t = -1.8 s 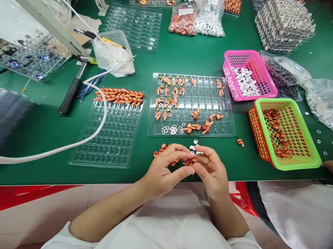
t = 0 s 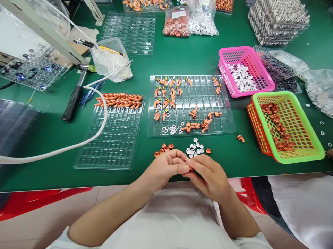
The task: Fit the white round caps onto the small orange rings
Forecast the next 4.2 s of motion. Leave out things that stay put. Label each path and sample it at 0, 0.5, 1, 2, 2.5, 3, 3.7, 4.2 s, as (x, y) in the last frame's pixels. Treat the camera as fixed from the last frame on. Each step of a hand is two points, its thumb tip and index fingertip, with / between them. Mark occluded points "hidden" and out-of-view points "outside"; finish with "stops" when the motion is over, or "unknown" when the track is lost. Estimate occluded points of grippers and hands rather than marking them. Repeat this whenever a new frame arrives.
orange earbud shell: (190, 168) (190, 169) (189, 170) (188, 171) (188, 164) (194, 162) (193, 167) (193, 164)
left hand: (191, 167)/(187, 162) (191, 166)/(186, 160) (195, 189)/(198, 155) (196, 180)/(199, 158) (195, 174)/(197, 149) (190, 174)/(194, 153) (194, 168)/(192, 164) (188, 167)/(192, 162)
right hand: (189, 173)/(185, 162) (189, 173)/(182, 162) (192, 174)/(183, 167) (192, 174)/(184, 165) (192, 169)/(187, 158) (193, 169)/(194, 157) (200, 167)/(193, 155) (194, 167)/(194, 166)

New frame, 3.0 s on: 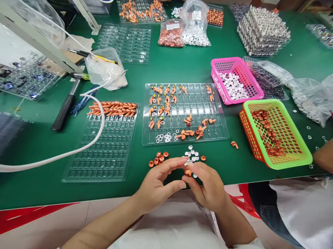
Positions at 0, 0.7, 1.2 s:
left hand: (185, 184)/(188, 163) (188, 178)/(186, 174) (182, 177)/(186, 172)
right hand: (188, 178)/(187, 167) (194, 177)/(187, 164) (189, 177)/(188, 175)

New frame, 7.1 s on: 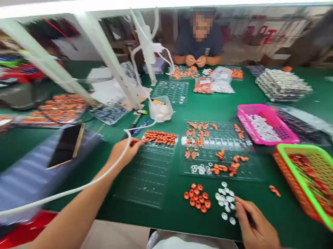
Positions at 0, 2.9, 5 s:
left hand: (141, 143)/(140, 145) (173, 154)/(172, 151) (145, 144)/(147, 146)

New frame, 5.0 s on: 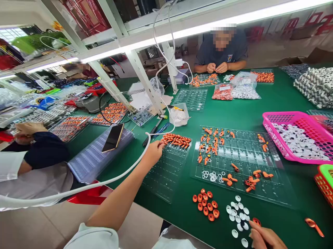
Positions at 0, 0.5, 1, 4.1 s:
left hand: (163, 144)/(165, 146) (165, 146)/(165, 148) (178, 149)/(176, 148) (182, 155)/(180, 154)

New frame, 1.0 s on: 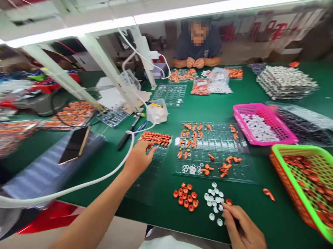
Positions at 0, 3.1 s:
left hand: (157, 148)/(155, 147) (161, 153)/(160, 152)

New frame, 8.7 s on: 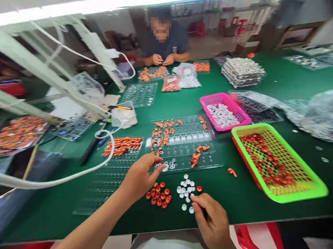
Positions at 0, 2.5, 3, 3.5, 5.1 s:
orange earbud shell: hidden (189, 160) (189, 160) (192, 159) (119, 158)
left hand: (164, 164)/(163, 161) (126, 155)/(125, 157) (161, 166)/(160, 164) (190, 162)/(191, 162) (122, 157)/(125, 155)

